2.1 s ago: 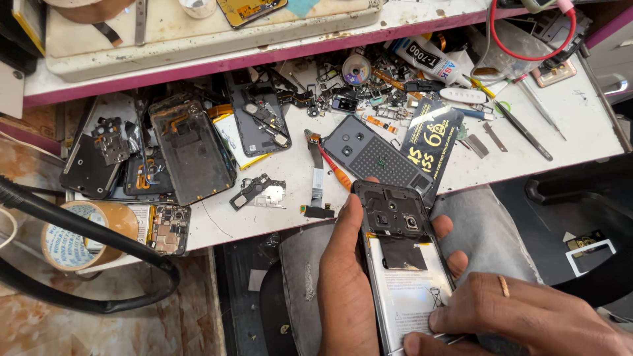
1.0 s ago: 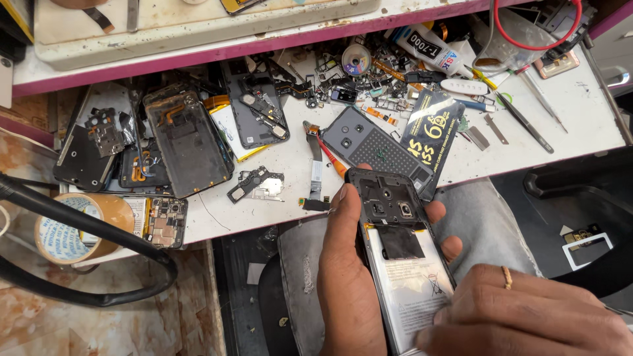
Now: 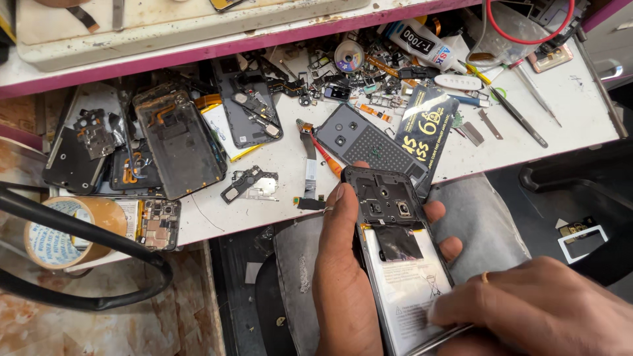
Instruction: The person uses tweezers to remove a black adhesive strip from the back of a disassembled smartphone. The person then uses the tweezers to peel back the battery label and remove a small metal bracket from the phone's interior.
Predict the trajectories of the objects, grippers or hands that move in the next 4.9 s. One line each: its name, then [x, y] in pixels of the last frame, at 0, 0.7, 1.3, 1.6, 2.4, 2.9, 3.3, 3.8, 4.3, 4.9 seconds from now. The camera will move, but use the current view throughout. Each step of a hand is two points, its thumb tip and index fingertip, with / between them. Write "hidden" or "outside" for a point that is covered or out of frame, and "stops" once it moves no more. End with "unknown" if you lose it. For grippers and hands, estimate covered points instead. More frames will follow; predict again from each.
silver metal tweezers: [447, 335] [436, 335] [439, 337] [436, 335] [434, 333] [434, 338] [434, 320] [459, 319] [456, 343] [450, 332]
left hand: [334, 190]/[364, 166] [330, 189]/[373, 169] [330, 190]/[371, 170] [333, 193]/[376, 175] [329, 189]/[377, 173] [330, 185]/[375, 164] [329, 187]/[379, 173] [328, 184]/[377, 172] [344, 189]/[392, 179] [338, 184]/[378, 171]
right hand: [458, 352]/[440, 321] [457, 342]/[440, 307] [462, 349]/[451, 311] [463, 340]/[444, 306] [449, 338]/[450, 308] [451, 347]/[446, 314] [468, 340]/[435, 296] [456, 350]/[408, 326] [440, 349]/[447, 330] [439, 344]/[408, 329]

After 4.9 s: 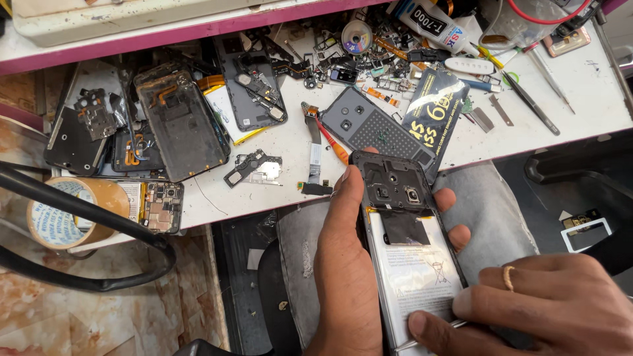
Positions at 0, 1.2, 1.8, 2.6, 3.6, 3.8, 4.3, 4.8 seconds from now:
silver metal tweezers: [455, 324] [432, 319] [441, 317] [434, 319] [440, 324] [449, 323] [441, 322] [439, 326]
left hand: [342, 173]/[382, 160] [332, 176]/[384, 168] [329, 175]/[393, 175] [331, 176]/[398, 177] [330, 177]/[395, 175] [330, 174]/[395, 172] [329, 174]/[390, 169] [330, 175]/[397, 174]
right hand: [443, 336]/[412, 321] [456, 329]/[442, 294] [458, 334]/[443, 291] [465, 329]/[436, 291] [466, 330]/[442, 291] [466, 341]/[450, 302] [467, 334]/[450, 301] [465, 341]/[451, 304]

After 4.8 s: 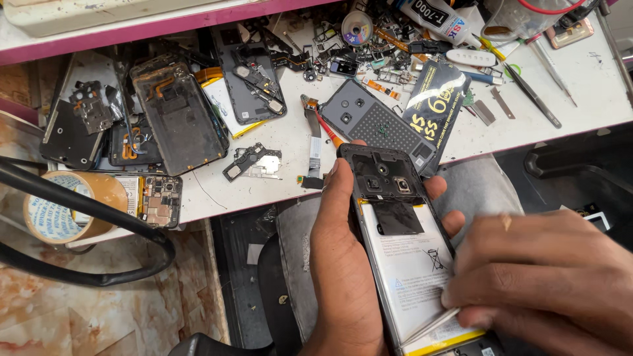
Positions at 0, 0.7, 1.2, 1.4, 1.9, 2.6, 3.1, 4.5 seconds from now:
silver metal tweezers: [443, 318] [461, 317] [455, 320] [446, 318] [444, 324] [445, 317] [442, 321] [442, 313]
left hand: [331, 166]/[400, 165] [328, 167]/[398, 166] [327, 165]/[391, 162] [328, 165]/[392, 162] [327, 166]/[394, 166] [328, 166]/[395, 166] [326, 165]/[385, 161] [327, 165]/[393, 164]
right hand: [469, 334]/[456, 297] [472, 337]/[456, 300] [476, 344]/[458, 301] [474, 339]/[451, 295] [475, 333]/[455, 295] [470, 332]/[453, 297] [470, 331]/[452, 293] [465, 328]/[446, 289]

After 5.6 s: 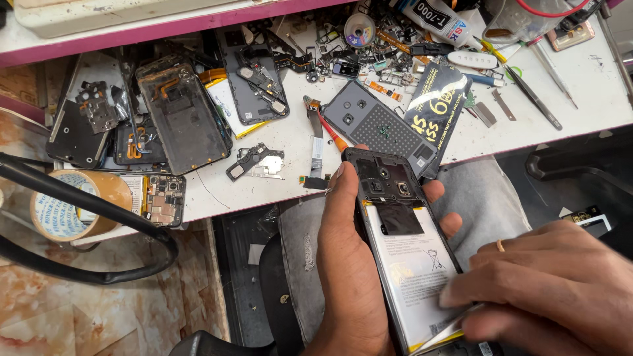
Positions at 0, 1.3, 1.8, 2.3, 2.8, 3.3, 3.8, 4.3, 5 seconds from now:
opened smartphone with exposed white battery: [407, 243] [402, 240] [404, 240] [402, 240] [405, 241] [410, 243] [407, 239] [411, 246] [390, 234]
silver metal tweezers: [455, 321] [456, 325] [452, 332] [456, 331] [451, 333] [456, 339] [461, 313] hidden hidden
left hand: [336, 171]/[401, 175] [333, 163]/[401, 165] [334, 166]/[399, 169] [333, 164]/[400, 167] [337, 168]/[403, 171] [339, 170]/[405, 173] [337, 169]/[399, 171] [347, 164]/[401, 156] [331, 158]/[367, 146]
right hand: [470, 340]/[456, 297] [483, 343]/[456, 300] [480, 339]/[463, 304] [478, 340]/[460, 307] [478, 340]/[454, 302] [484, 351]/[464, 308] [490, 320]/[453, 289] [548, 177]/[533, 177] [523, 127]/[515, 110]

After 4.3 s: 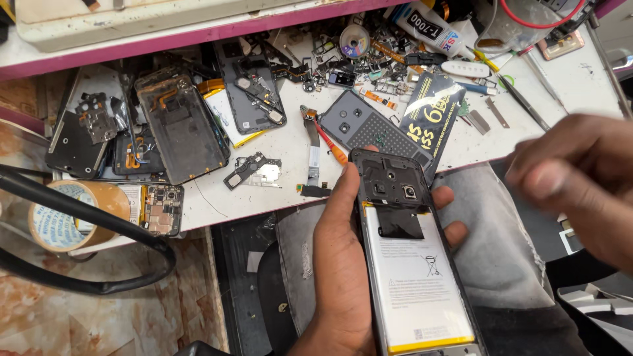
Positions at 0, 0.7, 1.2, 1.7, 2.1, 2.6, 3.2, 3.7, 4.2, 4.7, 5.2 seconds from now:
opened smartphone with exposed white battery: [407, 249] [386, 238] [396, 243] [405, 246] [400, 245] [395, 243] [410, 254] [410, 252] stops
silver metal tweezers: hidden hidden hidden [477, 301] [471, 310] [477, 323] [472, 320] [469, 333] [471, 320] [468, 329] [464, 337]
left hand: [343, 169]/[396, 161] [328, 163]/[363, 151] [344, 166]/[375, 155] [351, 167]/[398, 174] [343, 169]/[394, 179] [333, 170]/[379, 180] [347, 182]/[393, 180] [346, 180]/[395, 181] [347, 178]/[398, 180] [344, 176]/[397, 177] [345, 173]/[399, 173]
right hand: [541, 181]/[526, 181] [518, 132]/[509, 115] [491, 189]/[460, 170] [453, 334]/[433, 303] [454, 331]/[439, 312] [467, 335]/[458, 332] [473, 346]/[458, 326] [469, 349]/[456, 326] [455, 344]/[453, 325] [451, 341]/[455, 327] [448, 345]/[454, 328]

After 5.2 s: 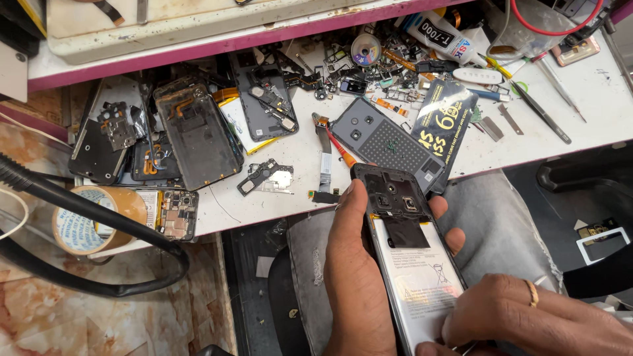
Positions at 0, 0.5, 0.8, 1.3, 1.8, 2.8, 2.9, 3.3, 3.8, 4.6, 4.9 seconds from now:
opened smartphone with exposed white battery: [412, 257] [412, 259] [408, 258] [407, 257] [413, 254] [434, 267] [435, 268] [430, 265] [423, 260] stops
silver metal tweezers: [469, 347] [467, 335] [463, 343] [455, 344] [445, 345] [510, 352] [512, 353] [569, 284] [571, 288] [573, 286] [568, 280]
left hand: [348, 185]/[402, 184] [351, 188]/[403, 192] [344, 185]/[398, 190] [345, 190]/[393, 193] [351, 185]/[409, 188] [366, 193]/[424, 192] [368, 193]/[426, 193] [363, 190]/[431, 192] [359, 190]/[422, 192] stops
right hand: [453, 355]/[459, 338] [453, 354]/[455, 337] [441, 349]/[455, 337] outside/[462, 352] outside/[476, 336] outside/[468, 355] outside outside/[466, 348] outside/[462, 345] outside/[462, 341] outside/[467, 350]

